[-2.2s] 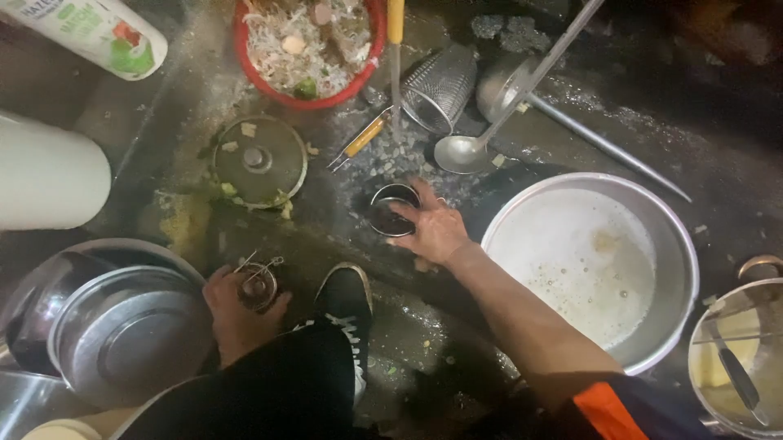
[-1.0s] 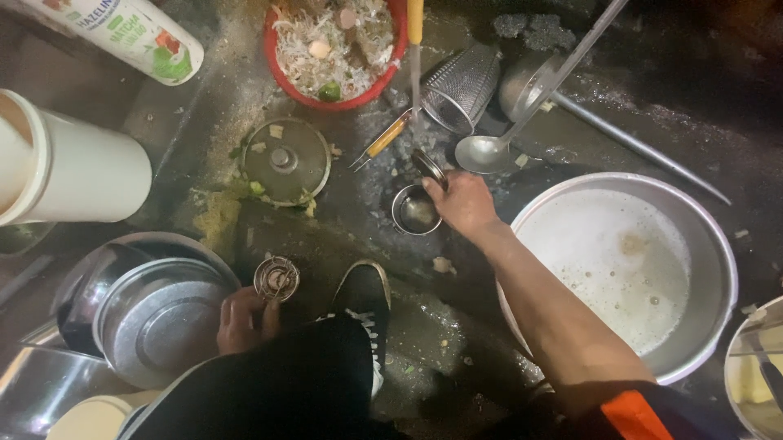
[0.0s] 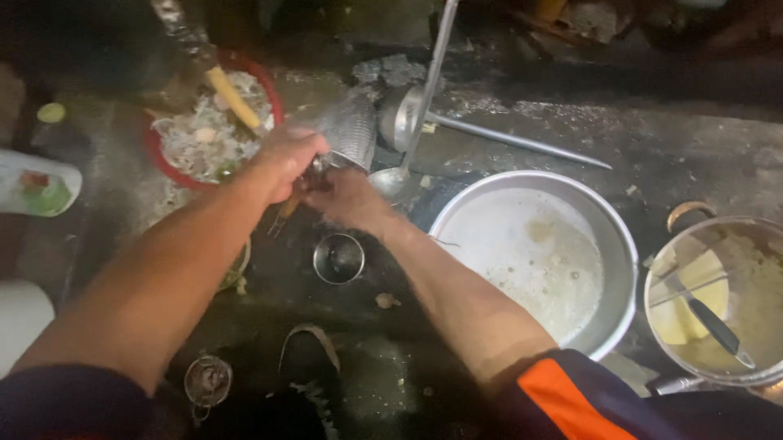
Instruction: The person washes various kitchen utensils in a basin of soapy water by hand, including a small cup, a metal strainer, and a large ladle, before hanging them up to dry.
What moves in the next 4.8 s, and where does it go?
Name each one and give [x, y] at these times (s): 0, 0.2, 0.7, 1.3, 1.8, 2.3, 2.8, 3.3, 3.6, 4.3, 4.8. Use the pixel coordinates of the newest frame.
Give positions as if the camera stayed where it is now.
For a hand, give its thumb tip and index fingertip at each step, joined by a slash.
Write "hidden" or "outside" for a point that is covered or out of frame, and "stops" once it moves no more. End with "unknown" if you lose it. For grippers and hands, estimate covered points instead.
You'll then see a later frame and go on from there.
steel cup: [339, 258] [339, 258] [339, 258] [339, 258] [351, 256] [283, 146] [286, 138] [250, 143] [274, 165] [308, 171] [296, 166]
round steel cup lid with knob: [313, 169] [295, 172] [278, 137] [298, 164] [347, 179] [360, 183] [332, 185] [329, 191] [335, 192] [314, 226] [311, 216]
left hand: [332, 147]/[326, 142] [310, 143]/[301, 137] [275, 127]/[256, 116] [280, 146]/[269, 158] [344, 274]/[358, 233] [310, 164]/[273, 126] [238, 121]/[264, 143] [212, 124]/[248, 145] [263, 130]/[259, 137] [306, 202]/[306, 132] [287, 181]/[271, 172]
right hand: [303, 196]/[314, 199] [301, 206]/[306, 175] [340, 177]/[334, 196] [309, 151]/[310, 149] [366, 163]/[363, 167] [378, 170]/[386, 167] [347, 169]/[348, 168] [346, 171]/[351, 166] [352, 179]/[353, 179] [308, 188]/[321, 186] [320, 176]/[326, 182]

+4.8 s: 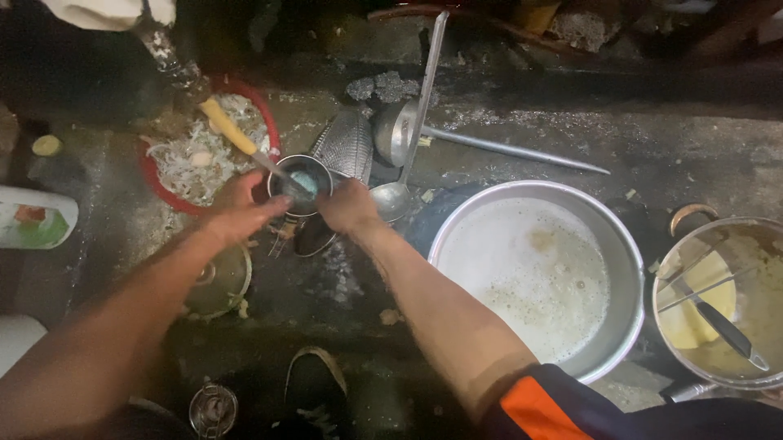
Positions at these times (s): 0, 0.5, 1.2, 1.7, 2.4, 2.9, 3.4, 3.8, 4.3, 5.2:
steel cup: [298, 186] [316, 188] [314, 199] [288, 173] [305, 197] [319, 200] [337, 198] [324, 190] [305, 184] [327, 195]
round steel cup lid with knob: [316, 236] [323, 236] [336, 243] [339, 239] [324, 243] [338, 244] [350, 237] [337, 237] [364, 199] [339, 191]
left hand: [291, 202]/[275, 193] [319, 146]/[293, 162] [322, 163]/[298, 158] [295, 155]/[262, 132] [276, 162]/[277, 190] [318, 202]/[306, 172] [330, 234]/[294, 180] [319, 194]/[304, 157] [307, 167]/[285, 173] [346, 198]/[330, 160]
right hand: [323, 195]/[330, 200] [332, 197]/[331, 203] [329, 220]/[327, 227] [348, 226]/[346, 227] [326, 207]/[325, 216] [341, 206]/[343, 218] [366, 206]/[362, 213] [343, 206]/[344, 215] [379, 179]/[379, 175] [372, 178]/[370, 189]

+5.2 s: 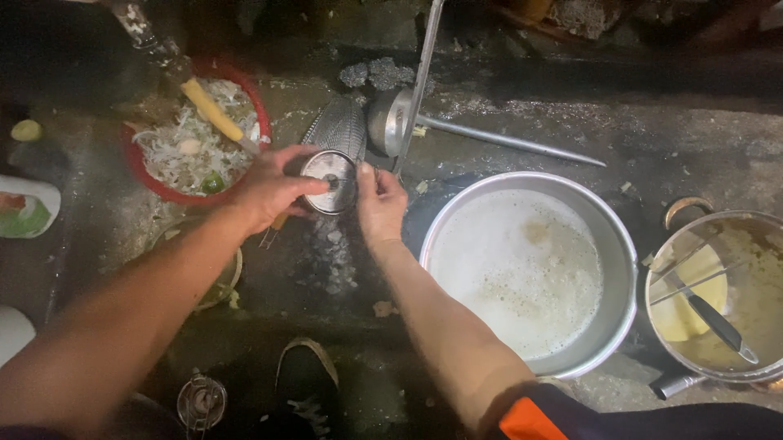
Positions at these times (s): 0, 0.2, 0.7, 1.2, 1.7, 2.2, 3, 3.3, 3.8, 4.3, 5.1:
steel cup: [316, 186] [297, 174] [305, 178] [292, 179] [301, 186] [307, 186] [317, 202] [310, 189] [277, 181] [314, 182] [310, 183]
round steel cup lid with knob: [329, 182] [308, 194] [312, 209] [304, 194] [314, 195] [318, 191] [327, 201] [316, 185] [288, 177] [316, 178] [319, 173]
left hand: [336, 189]/[319, 150] [298, 194]/[306, 146] [295, 214]/[325, 175] [290, 202]/[298, 152] [307, 198]/[306, 153] [313, 190]/[302, 151] [321, 203]/[329, 161] [312, 186]/[307, 150] [273, 165]/[270, 161] [277, 153]/[266, 156] [267, 165]/[262, 183]
right hand: [364, 168]/[362, 180] [375, 193]/[368, 205] [358, 202]/[347, 167] [342, 197]/[340, 187] [342, 195]/[348, 187] [336, 181]/[346, 169] [361, 172]/[339, 186] [319, 167]/[323, 171] [288, 156]/[315, 159] [326, 165]/[322, 178] [330, 161]/[326, 170]

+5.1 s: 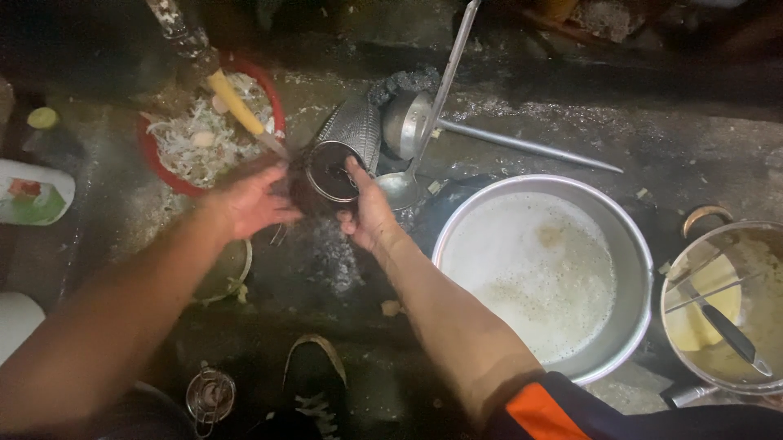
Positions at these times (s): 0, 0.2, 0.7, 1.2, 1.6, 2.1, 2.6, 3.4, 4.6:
steel cup: [325, 180] [316, 170] [275, 160] [314, 211] [358, 185] [375, 168] [300, 165] [306, 226] [340, 287]
round steel cup lid with knob: [335, 170] [325, 159] [273, 156] [313, 208] [359, 182] [376, 165] [302, 160] [306, 228] [339, 284]
small steel strainer cup with wire handle: [210, 395] [210, 395] [210, 395] [251, 277] [288, 169] [309, 164] [247, 200] [289, 178] [261, 306]
left hand: [285, 160]/[277, 178] [291, 156]/[297, 158] [258, 211]/[238, 193] [248, 390]/[227, 346] [301, 176]/[262, 131] [309, 138]/[287, 134] [237, 170]/[241, 160] [276, 148]/[283, 144] [129, 119]/[148, 131]
right hand: [347, 158]/[341, 167] [337, 147]/[331, 158] [282, 142]/[289, 160] [316, 200]/[325, 211] [365, 177]/[367, 189] [386, 156]/[389, 167] [298, 155]/[341, 146] [312, 209]/[337, 206] [337, 281]/[376, 258]

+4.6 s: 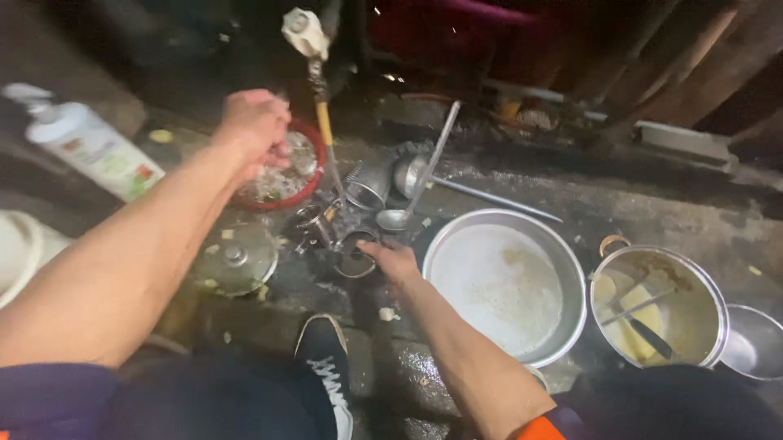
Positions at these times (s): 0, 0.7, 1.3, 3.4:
steel cup: [356, 255] [388, 298] [386, 267] hidden
round steel cup lid with knob: [356, 253] [392, 274] [378, 253] hidden
small steel strainer cup with wire handle: [317, 229] [322, 306] [278, 316] [264, 113]
left hand: [284, 105]/[289, 113] [253, 117]/[267, 118] [303, 139]/[302, 151] [273, 159]/[273, 177]
right hand: [359, 241]/[383, 244] [377, 230]/[369, 239] [393, 150]/[379, 143] [324, 84]/[339, 89]

